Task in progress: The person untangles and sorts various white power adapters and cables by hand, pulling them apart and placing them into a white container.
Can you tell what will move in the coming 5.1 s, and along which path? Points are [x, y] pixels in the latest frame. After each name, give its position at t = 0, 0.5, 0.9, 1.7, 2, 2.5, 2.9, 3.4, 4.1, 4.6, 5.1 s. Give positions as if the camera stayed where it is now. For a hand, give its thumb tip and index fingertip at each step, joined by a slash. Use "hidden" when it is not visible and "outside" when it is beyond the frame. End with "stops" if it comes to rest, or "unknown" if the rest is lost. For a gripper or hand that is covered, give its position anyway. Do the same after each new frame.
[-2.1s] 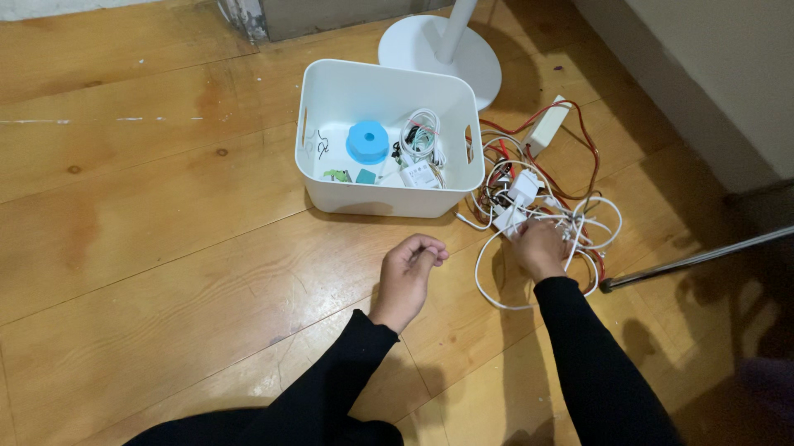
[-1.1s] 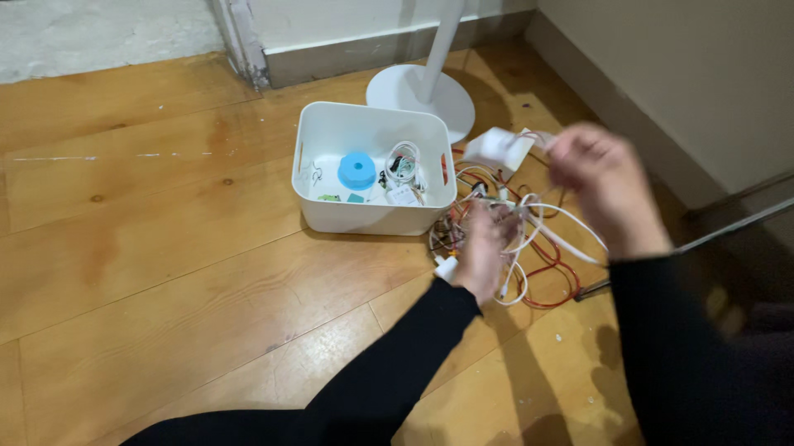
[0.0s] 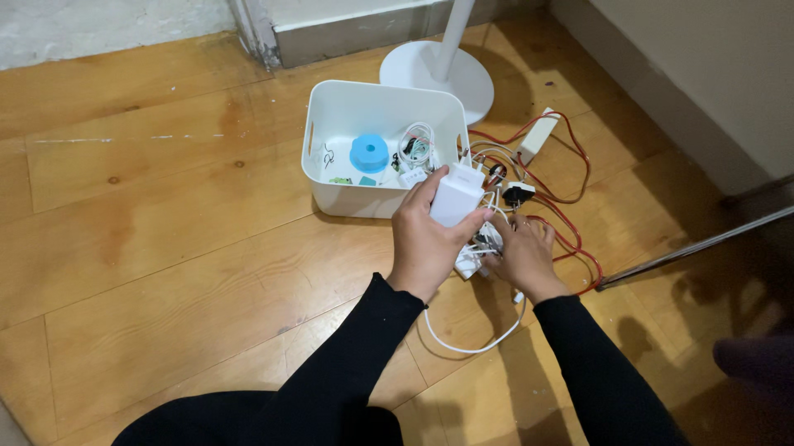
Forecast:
white charger with white cable: [457, 198] [296, 188] [307, 233] [329, 229] [325, 227] [315, 234] stops
white charger with cream cable: [468, 263] [468, 263] [468, 263] [452, 258] [432, 232] [415, 212] [390, 229] [413, 239] [416, 226] [395, 219] [314, 200]
white adapter with tangled white cables: hidden [491, 234] [488, 248] [476, 245] [472, 244] [463, 243] [454, 248] [464, 250] [438, 258] [429, 261] [423, 259]
short black USB cable: hidden hidden hidden hidden hidden hidden hidden [421, 218] [426, 230] [393, 227] [282, 222]
left hand: [490, 213]/[445, 168] [282, 178]/[292, 174] [298, 222]/[307, 222] [343, 231]/[336, 229] [351, 231]/[323, 222] [491, 306]/[475, 252] [374, 202]/[350, 169] [399, 242]/[405, 256] [419, 259]/[423, 262] [448, 263]/[456, 253] [359, 207]/[359, 207]
right hand: [486, 261]/[493, 215] [576, 157]/[571, 164] [494, 215]/[484, 218] [456, 224]/[452, 218] [481, 218]/[474, 212] [498, 178]/[484, 179] [481, 186]/[475, 189] [522, 216]/[523, 211] [527, 158]/[528, 166] [487, 149]/[488, 160] [490, 289]/[494, 301]

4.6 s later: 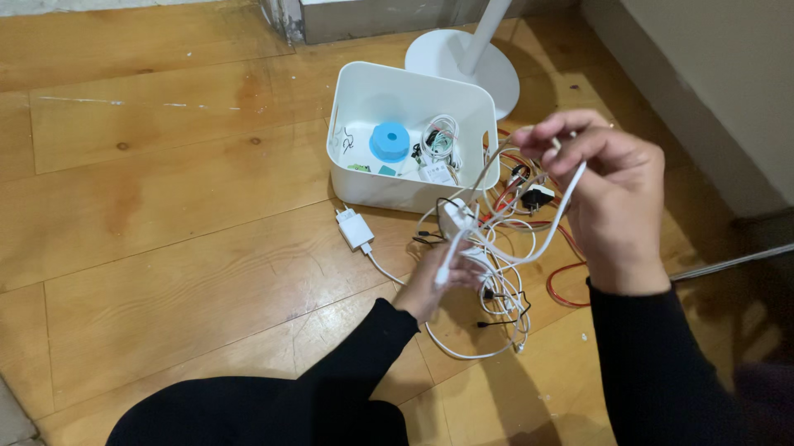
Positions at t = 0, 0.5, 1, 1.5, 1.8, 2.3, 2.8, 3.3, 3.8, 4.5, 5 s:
white charger with cream cable: [455, 219] [365, 191] [351, 174] [448, 208] [471, 215] [484, 208] [421, 273] [409, 277] [454, 248] [425, 263] [444, 256]
short black USB cable: [431, 223] [313, 208] [381, 170] [301, 196] stops
left hand: [477, 264]/[483, 255] [388, 198]/[387, 198] [381, 188]/[381, 195] [463, 250]/[459, 255] [484, 256]/[470, 264] [510, 283]/[511, 298] [432, 209]/[437, 222] [432, 212]/[435, 225] [430, 212]/[435, 226] [416, 213]/[421, 224] [421, 218]/[425, 231]
right hand: [552, 154]/[555, 166] [530, 297]/[536, 309] [630, 226]/[634, 211] [512, 231]/[525, 178] [508, 223]/[476, 167] [494, 209]/[462, 201] [429, 294]/[400, 334] [376, 283]/[374, 296] [558, 185]/[543, 190] [444, 285]/[450, 274] [555, 236]/[532, 233]

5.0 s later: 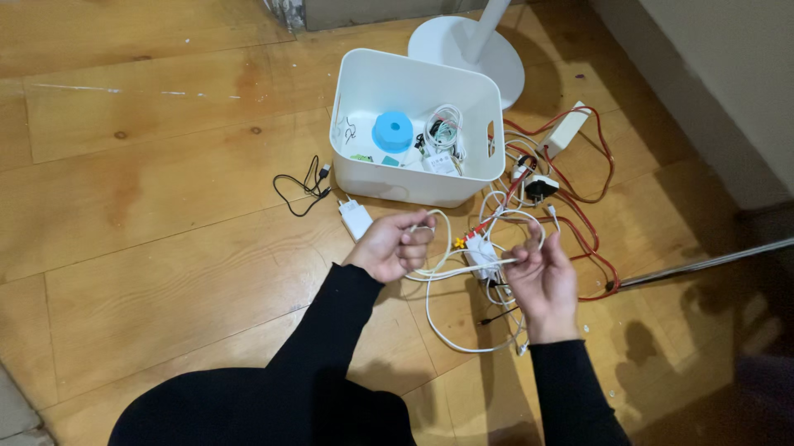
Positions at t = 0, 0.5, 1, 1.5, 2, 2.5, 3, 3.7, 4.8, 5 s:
white charger with cream cable: [444, 250] [451, 248] [449, 247] [427, 244] [433, 259] [433, 260] [455, 258] [437, 245] [430, 244] [433, 239]
left hand: [421, 212]/[425, 225] [426, 213]/[429, 225] [430, 220]/[436, 231] [439, 226]/[458, 237] [439, 249]/[456, 253] [451, 242]/[455, 254] [449, 233]/[462, 245] [426, 217]/[428, 227] [430, 201]/[432, 234] [429, 219]/[445, 235]
right hand: [558, 230]/[533, 227] [639, 176]/[628, 172] [600, 172]/[594, 181] [468, 239]/[450, 235] [476, 250]/[465, 252] [511, 230]/[519, 228] [507, 228]/[508, 224] [487, 263]/[475, 266] [441, 237]/[433, 221] [426, 264]/[418, 238]

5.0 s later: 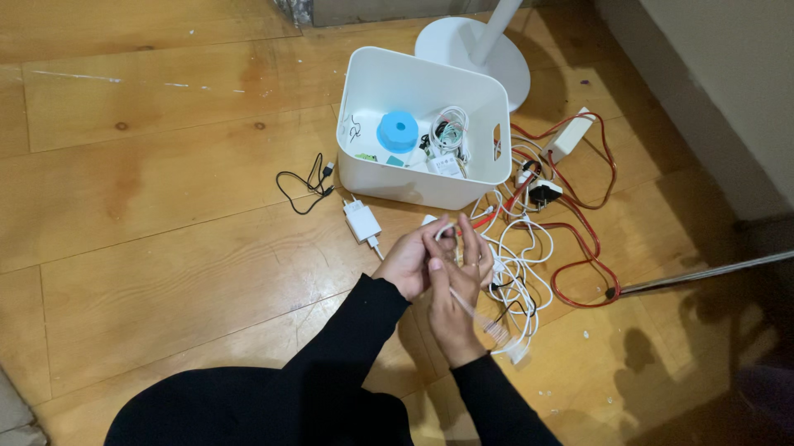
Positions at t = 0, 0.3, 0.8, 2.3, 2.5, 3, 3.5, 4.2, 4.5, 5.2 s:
white charger with cream cable: [440, 238] [438, 242] [445, 248] [462, 252] [462, 249] [445, 223] [431, 224] [425, 207] [397, 187] [379, 185]
left hand: [436, 218]/[452, 234] [431, 210]/[428, 226] [442, 220]/[440, 237] [486, 258]/[445, 182] [485, 291]/[456, 190] [470, 242]/[437, 198] [470, 237]/[445, 211] [444, 228]/[431, 220] [423, 204]/[408, 195] [406, 198]/[391, 187]
right hand: [434, 263]/[427, 237] [441, 276]/[460, 235] [466, 268]/[477, 249] [455, 239]/[451, 228] [449, 238]/[446, 227] [440, 209]/[433, 199] [420, 199]/[418, 196] [477, 127]/[470, 134] [430, 122]/[427, 118] [418, 180]/[395, 156]

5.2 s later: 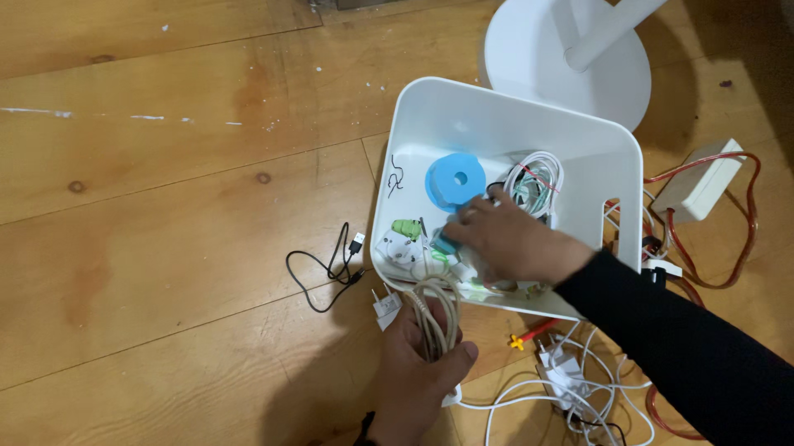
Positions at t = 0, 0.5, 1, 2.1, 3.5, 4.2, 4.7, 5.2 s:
white charger with cream cable: [433, 320] [434, 313] [433, 313] [473, 317] [482, 324] stops
green rubber band: [442, 259] [456, 273] [475, 291] [504, 356] [510, 345] [537, 355] [528, 364] [514, 351]
left hand: [471, 349]/[449, 323] [471, 343]/[448, 318] [472, 339]/[455, 321] [496, 345]/[474, 334] [510, 360]/[479, 339] [497, 354]/[478, 337] [503, 360]/[482, 342] [505, 360]/[482, 340]
right hand: [478, 278]/[449, 242] [441, 256]/[441, 253] [480, 291]/[468, 287] [519, 360]/[514, 358] [511, 357]/[524, 332] [601, 344]/[596, 340] [582, 368]/[580, 351] [520, 370]/[525, 333]

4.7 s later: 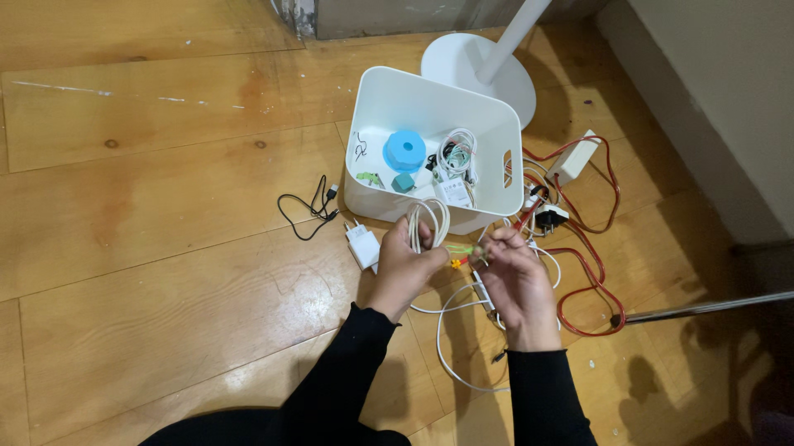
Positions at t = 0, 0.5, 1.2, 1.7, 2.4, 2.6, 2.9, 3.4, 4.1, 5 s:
white charger with cream cable: [427, 225] [427, 224] [439, 232] [454, 246] [443, 235] [424, 228] [430, 230] [462, 257] [425, 221] [516, 118]
green rubber band: [462, 249] [452, 246] [477, 241] [461, 235] [439, 241] [432, 308] [448, 262] [473, 257] [426, 217] [582, 34]
left hand: [443, 251]/[427, 239] [445, 250]/[427, 237] [451, 260]/[437, 245] [463, 265]/[448, 246] [447, 253]/[437, 247] [436, 248]/[421, 241] [439, 249]/[434, 236] [463, 269]/[466, 245] [447, 232]/[432, 219] [371, 214]/[390, 212]
right hand: [499, 246]/[497, 235] [459, 264]/[461, 240] [508, 249]/[495, 235] [442, 252]/[461, 223] [444, 256]/[463, 254] [400, 340]/[424, 348] [494, 281]/[489, 259] [464, 254]/[475, 226] [425, 276]/[431, 232] [580, 57]/[562, 54]

